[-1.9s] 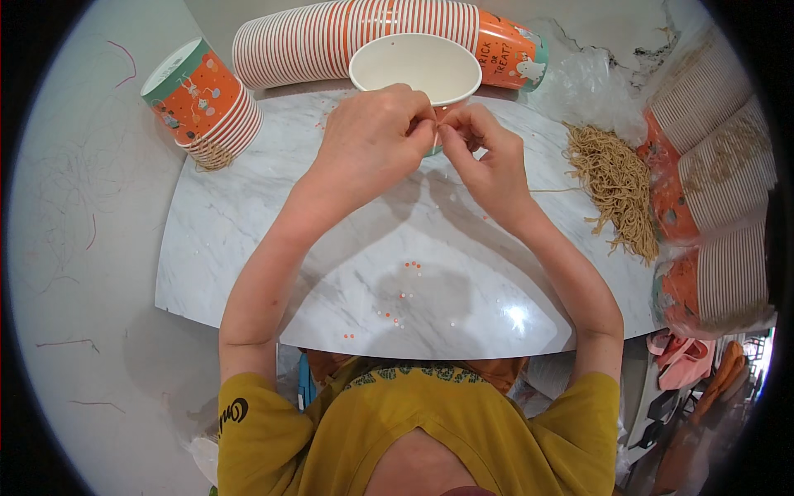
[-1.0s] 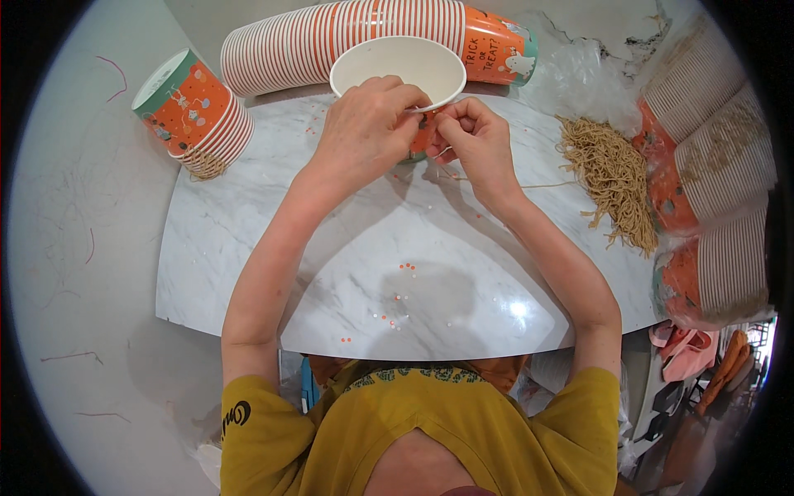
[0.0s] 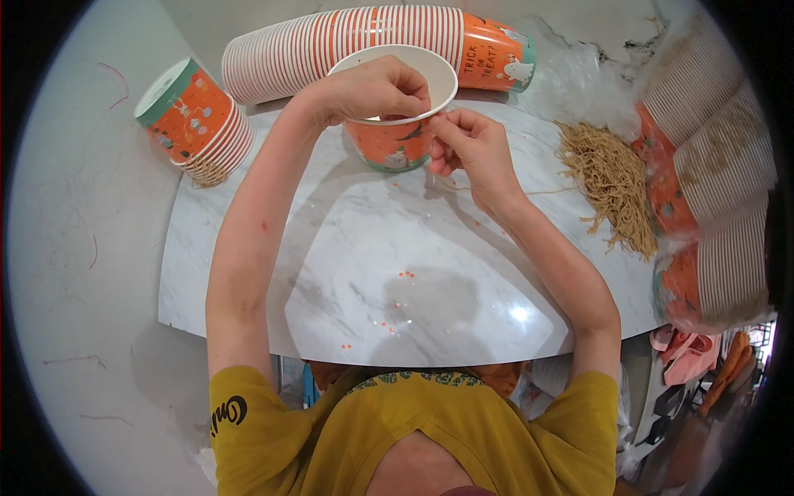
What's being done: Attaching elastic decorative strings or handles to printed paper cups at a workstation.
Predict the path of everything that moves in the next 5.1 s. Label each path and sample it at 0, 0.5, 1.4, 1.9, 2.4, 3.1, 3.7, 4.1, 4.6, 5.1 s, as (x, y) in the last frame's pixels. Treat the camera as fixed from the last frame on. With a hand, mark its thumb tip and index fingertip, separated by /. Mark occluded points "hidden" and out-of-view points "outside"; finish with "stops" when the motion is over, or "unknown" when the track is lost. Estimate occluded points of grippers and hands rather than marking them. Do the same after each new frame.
orange Halloween paper cup: (393, 108) (377, 104) (375, 107) (376, 109) (378, 111) (375, 110) stops
tan elastic string: (442, 174) (407, 172) (398, 170) (398, 166) (397, 169) (392, 168) (387, 170) (377, 162) (382, 167) (379, 156)
left hand: (419, 115)/(415, 122) (376, 128)/(369, 129) (387, 145)/(389, 148) (399, 163)/(392, 161) (394, 166)/(388, 169) (377, 158)/(381, 162) (367, 150)/(375, 153) (366, 151)/(370, 152) (368, 154)/(373, 156) (379, 160)/(377, 158)
right hand: (435, 120)/(432, 135) (398, 161)/(387, 164) (395, 163)/(386, 167) (399, 170)/(394, 176) (400, 177)/(401, 179) (407, 162)/(401, 157) (389, 157)/(384, 151) (384, 157)/(384, 155) (392, 175)/(393, 173) (389, 161)/(389, 155)

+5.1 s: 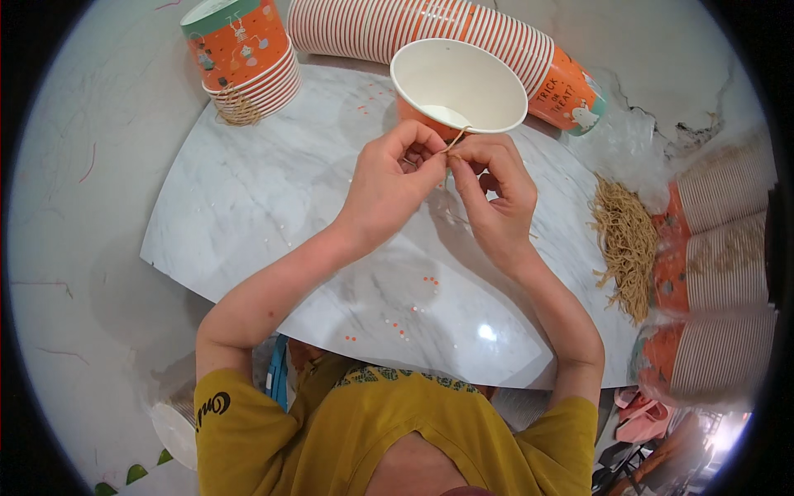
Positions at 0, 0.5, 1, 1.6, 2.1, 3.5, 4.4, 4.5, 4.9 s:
left hand: (446, 159)/(444, 156) (445, 161)/(439, 154) (440, 156)/(439, 150) (441, 156)/(440, 148) (436, 153)/(441, 139) (432, 154)/(454, 145) (441, 155)/(439, 159) (442, 155)/(440, 158) (445, 164)/(445, 164)
right hand: (456, 164)/(459, 158) (456, 155)/(459, 147) (458, 148)/(456, 139) (460, 147)/(472, 123) (456, 151)/(467, 124) (466, 154)/(471, 122) (461, 169)/(471, 156) (451, 176)/(457, 162) (465, 169)/(455, 167)

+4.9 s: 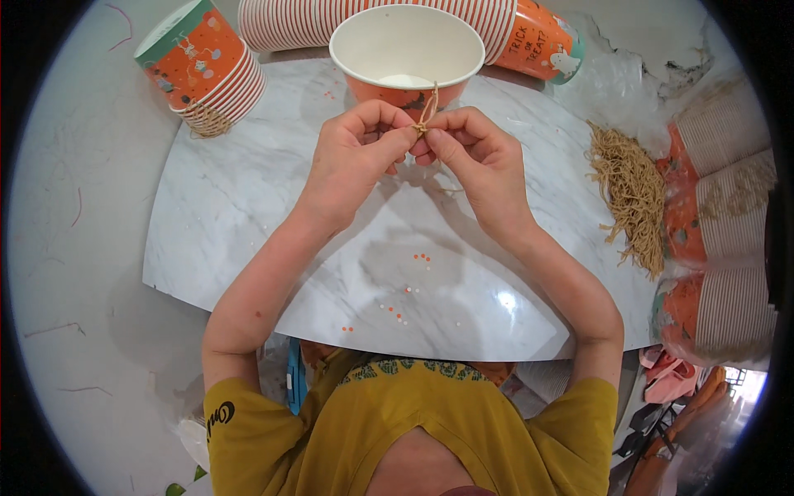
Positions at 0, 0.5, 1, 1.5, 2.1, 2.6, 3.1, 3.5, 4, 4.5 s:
tan elastic string: (423, 131) (427, 132) (429, 133) (432, 138) (430, 139) (428, 140) (430, 149) (429, 143) (430, 142) (436, 145)
left hand: (412, 133)/(412, 132) (413, 132)/(415, 135) (418, 138)/(425, 135) (414, 137)/(416, 136) (429, 122)/(426, 120) (414, 115)/(414, 118) (412, 113)/(413, 118) (414, 115)/(414, 119) (425, 128)/(427, 131) (423, 129)/(426, 132)
right hand: (434, 135)/(424, 134) (443, 133)/(431, 130) (435, 141)/(433, 133) (440, 146)/(435, 149) (437, 149)/(433, 151) (436, 151)/(430, 155) (440, 157)/(429, 158) (431, 153)/(420, 163) (437, 148)/(425, 158) (441, 131)/(425, 147)

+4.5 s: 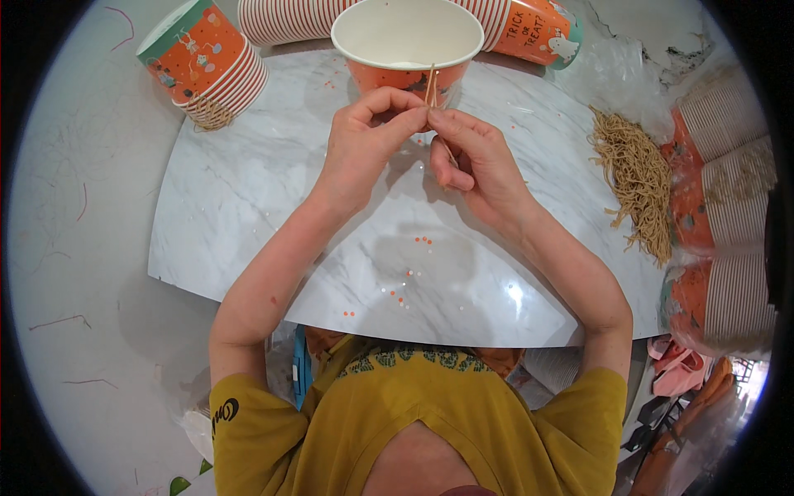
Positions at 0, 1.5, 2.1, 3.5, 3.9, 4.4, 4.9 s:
tan elastic string: (435, 128) (428, 129) (445, 136) (423, 142) (420, 145) (425, 141) (422, 152)
left hand: (422, 112)/(424, 115) (402, 103)/(409, 109) (429, 127)/(438, 121) (420, 117)/(415, 127) (411, 119)/(409, 120) (404, 124)/(408, 125) (414, 149)/(416, 151)
right hand: (440, 113)/(424, 130) (434, 117)/(415, 142) (460, 131)/(420, 151) (429, 153)/(425, 168) (426, 154)/(424, 165) (426, 150)/(416, 157) (419, 166)/(411, 173)

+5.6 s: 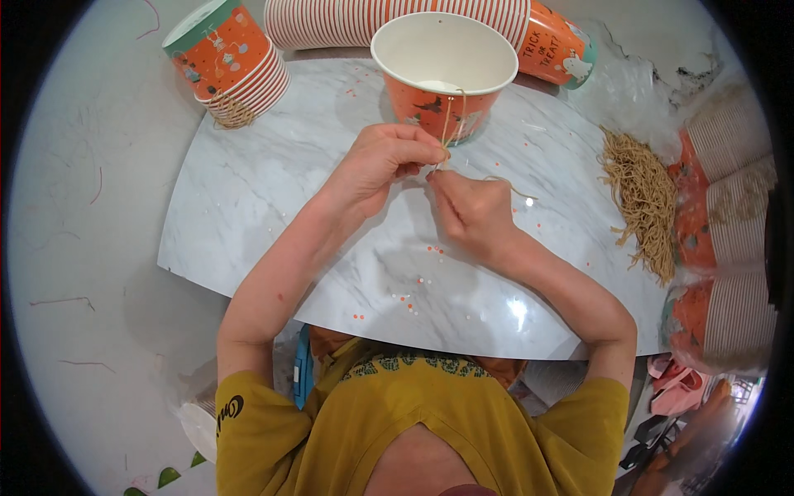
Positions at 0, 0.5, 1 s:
orange Halloween paper cup: (442, 79) (459, 84) (472, 82)
tan elastic string: (437, 167) (422, 187) (410, 195)
left hand: (437, 152)/(438, 151) (451, 121)/(445, 126) (438, 99)/(434, 106)
right hand: (437, 189)/(435, 188) (431, 224)/(428, 214) (417, 241)/(417, 230)

